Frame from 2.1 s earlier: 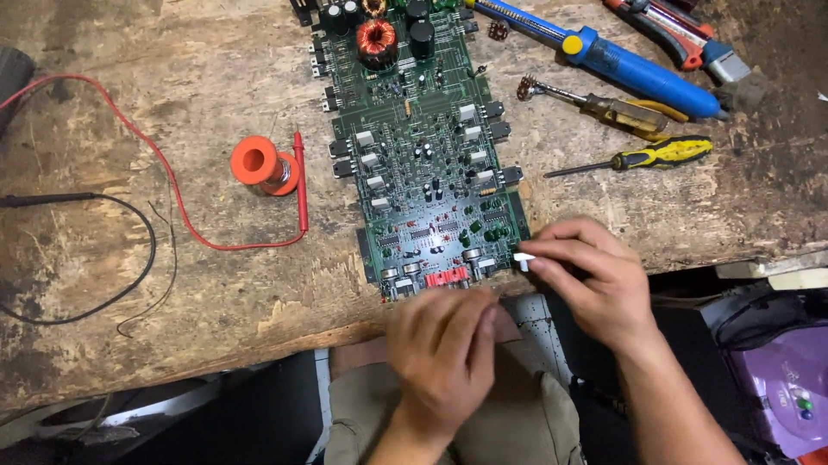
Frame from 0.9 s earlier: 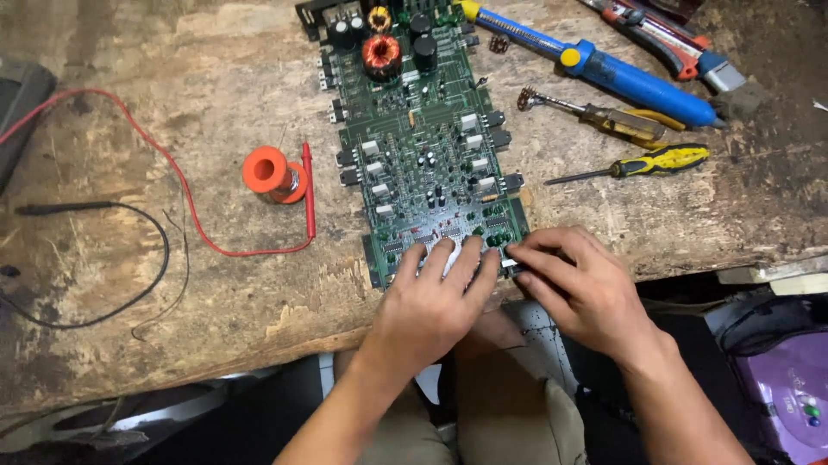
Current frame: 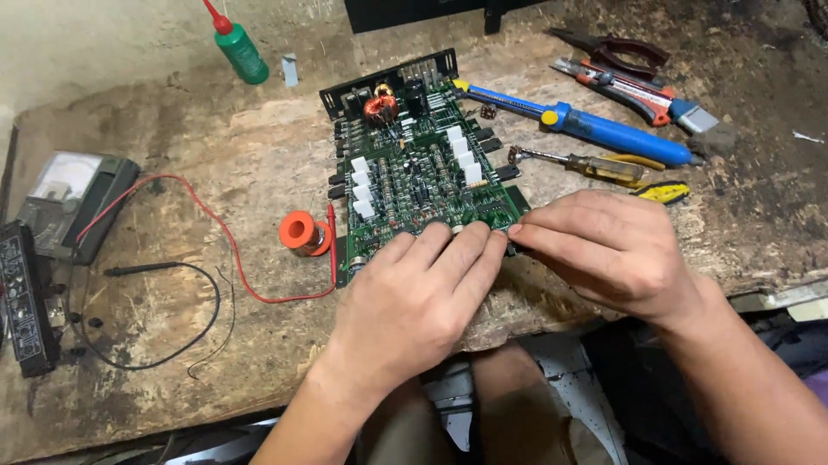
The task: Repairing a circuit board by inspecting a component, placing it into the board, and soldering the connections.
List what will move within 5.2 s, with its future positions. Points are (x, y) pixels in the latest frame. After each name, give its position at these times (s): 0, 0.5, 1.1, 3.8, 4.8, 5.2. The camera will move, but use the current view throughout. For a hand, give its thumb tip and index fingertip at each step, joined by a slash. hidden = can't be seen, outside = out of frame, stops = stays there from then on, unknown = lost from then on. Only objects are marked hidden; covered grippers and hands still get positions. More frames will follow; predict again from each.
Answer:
green circuit board: (414, 165) (403, 66) (273, 76) (424, 198) stops
orange solder spool: (304, 234) (304, 234) (304, 234) (374, 311) (342, 404) (318, 405)
orange-handled soldering iron: hidden hidden hidden (781, 127) (501, 296) (519, 270)
left hand: (486, 263)/(496, 234) (365, 70)/(409, 48) outside (401, 319)/(357, 267) (371, 372)/(375, 368) (350, 364)/(352, 369)
right hand: (535, 254)/(515, 231) (592, 163)/(611, 109) (510, 44)/(474, 63) (692, 214)/(685, 167) (512, 333)/(505, 299) (548, 254)/(537, 250)

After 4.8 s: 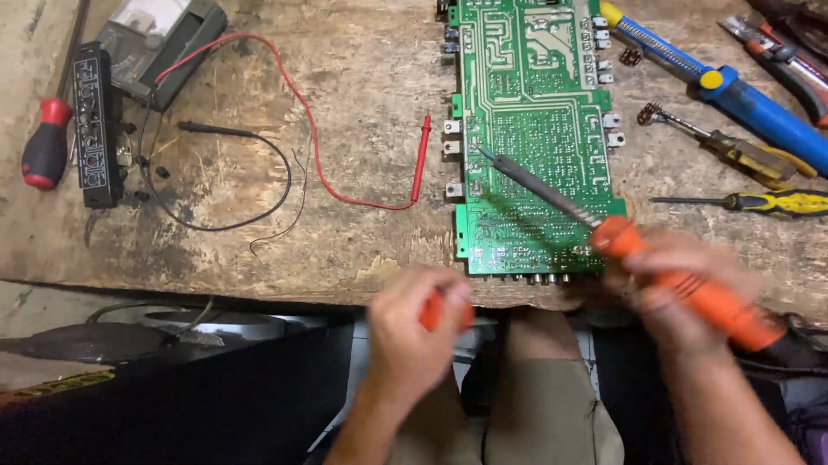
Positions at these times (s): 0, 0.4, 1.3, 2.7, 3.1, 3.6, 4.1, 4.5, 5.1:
orange solder spool: (442, 311) (414, 300) (430, 297) (442, 293) (444, 290) (448, 286) (471, 282) (475, 281) (478, 282)
orange-handled soldering iron: (634, 252) (642, 233) (633, 243) (631, 250) (632, 249) (649, 245) stops
left hand: (465, 291)/(465, 289) (438, 277)/(439, 282) (444, 279)/(441, 291) (451, 280)/(453, 287) (454, 278)/(453, 285) (458, 277)/(457, 278) (476, 273)/(473, 275) stops
right hand: (641, 293)/(632, 257) (691, 223)/(671, 217) (683, 231)/(656, 224) (681, 239)/(652, 232) (684, 241)/(653, 232) (706, 236)/(676, 230) stops

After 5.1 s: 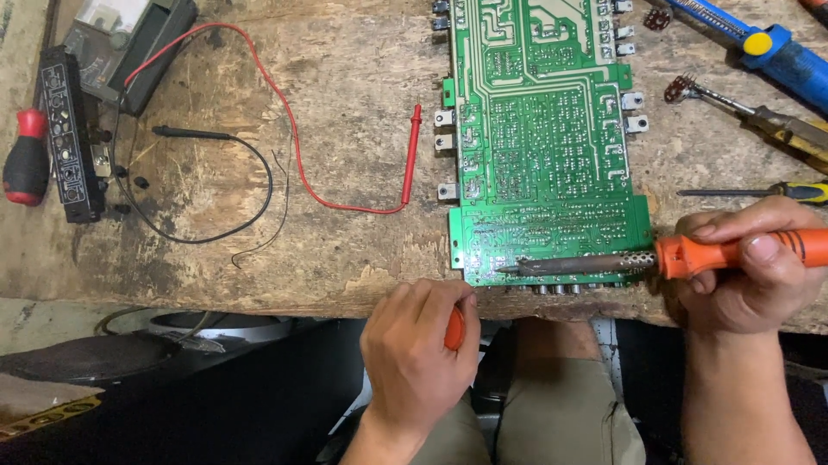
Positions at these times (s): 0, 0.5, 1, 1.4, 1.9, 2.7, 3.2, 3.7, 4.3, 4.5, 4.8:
orange solder spool: (454, 328) (461, 324) (461, 321) (462, 326) (468, 325) (449, 327) (544, 409) (484, 375) (432, 342) stops
orange-handled soldering iron: (675, 257) (674, 260) (676, 258) (675, 262) (673, 265) (673, 268) (583, 338) (593, 305) (677, 243) (675, 249) (665, 251)
left hand: (469, 296)/(465, 296) (472, 292)/(472, 291) (473, 291)/(471, 288) (475, 298)/(474, 293) (477, 297)/(477, 294) (461, 298)/(461, 292) (568, 387)/(545, 373) (530, 365)/(517, 358) (444, 298)/(450, 295) stops
right hand: (747, 243)/(712, 236) (744, 248)/(710, 239) (749, 251)/(713, 239) (749, 252)/(713, 239) (747, 257)/(711, 242) (748, 260)/(709, 247) (571, 380)/(584, 365) (589, 347)/(599, 335) (752, 225)/(708, 226) (743, 234)/(703, 227) (729, 233)/(690, 231)

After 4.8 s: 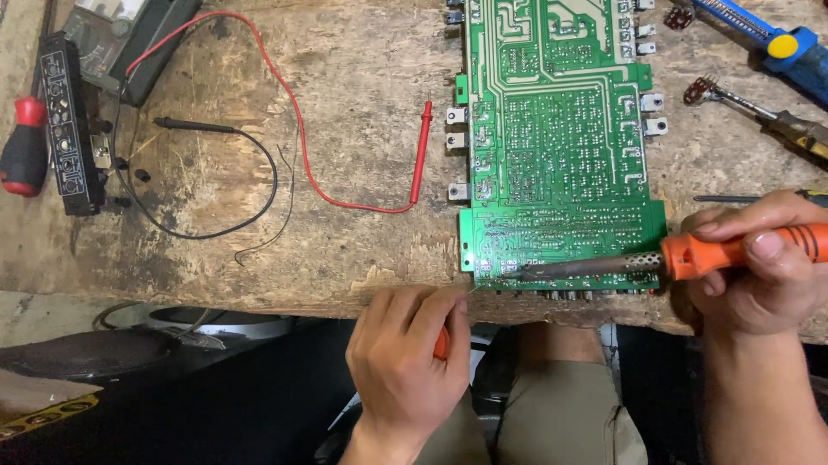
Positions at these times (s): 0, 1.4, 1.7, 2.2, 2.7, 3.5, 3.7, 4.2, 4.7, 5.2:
orange solder spool: (441, 344) (451, 336) (448, 338) (453, 338) (446, 338) (444, 338) (446, 336) (448, 333) (453, 330) (456, 332)
orange-handled soldering iron: (683, 257) (682, 262) (686, 262) (684, 263) (689, 262) (708, 288) (701, 301) (687, 300) stops
right hand: (753, 240)/(710, 236) (753, 249)/(710, 241) (760, 250)/(717, 247) (755, 250)/(711, 243) (766, 250)/(719, 247) (792, 291)/(734, 276) (773, 310)/(728, 283) (756, 313)/(714, 283) (752, 332)/(714, 296) (756, 324)/(720, 290)

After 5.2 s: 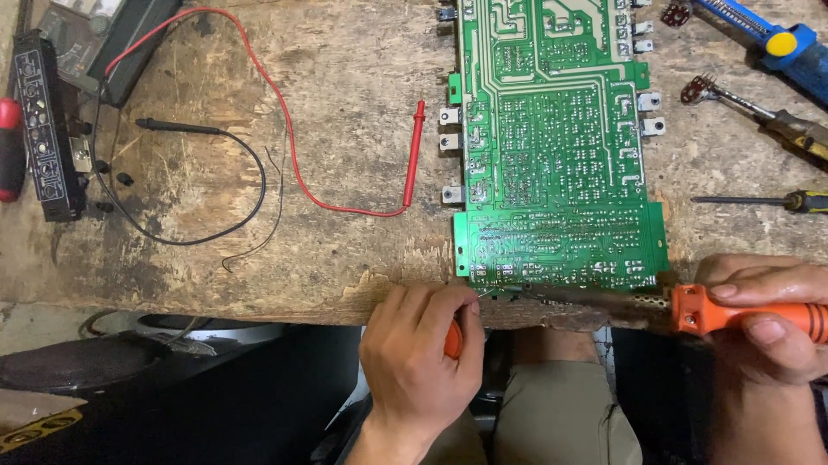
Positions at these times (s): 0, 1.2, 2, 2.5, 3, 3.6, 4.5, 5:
orange-handled soldering iron: (691, 310) (700, 306) (692, 303) (693, 308) (691, 308) (693, 305) outside (744, 461)
right hand: (759, 329)/(722, 294) (770, 323)/(727, 292) (761, 320)/(719, 286) (761, 322)/(723, 292) (760, 325)/(721, 291) (763, 319)/(720, 289) outside outside

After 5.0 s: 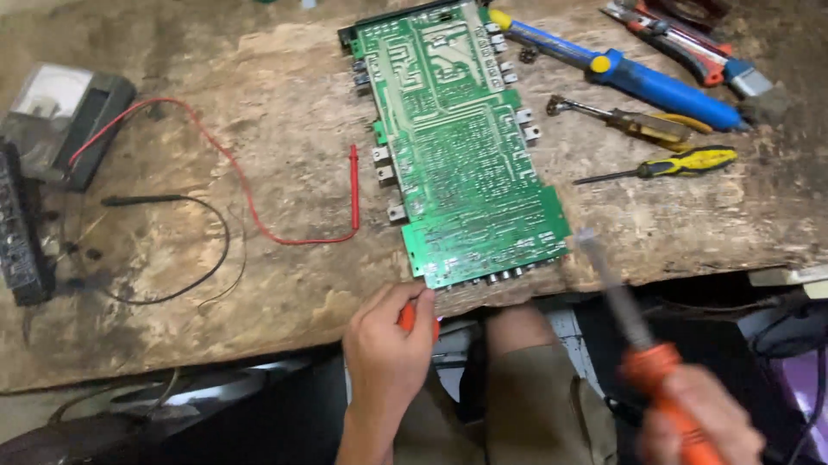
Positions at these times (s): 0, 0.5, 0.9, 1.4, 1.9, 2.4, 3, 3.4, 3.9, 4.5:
orange solder spool: (417, 319) (405, 324) (405, 324) (405, 325) (405, 324) (400, 320) (399, 305) (407, 301) stops
orange-handled soldering iron: (653, 371) (538, 401) (533, 403) (520, 408) (599, 404) (605, 247) (584, 317) (585, 292) (581, 283) (596, 297)
left hand: (425, 296)/(429, 292) (412, 297)/(420, 301) (411, 296)/(418, 307) (412, 298)/(419, 305) (410, 296)/(417, 310) (420, 305)/(420, 304) (411, 285)/(411, 281) (418, 281)/(416, 278) (423, 278)/(422, 278) (417, 287)/(409, 267)
right hand: (666, 416)/(681, 385) (551, 430)/(549, 403) (547, 423)/(541, 405) (521, 434)/(520, 408) (611, 428)/(590, 425) (660, 235)/(630, 235) (634, 336)/(608, 310) (637, 301)/(609, 284) (633, 282)/(601, 273) (654, 299)/(621, 287)

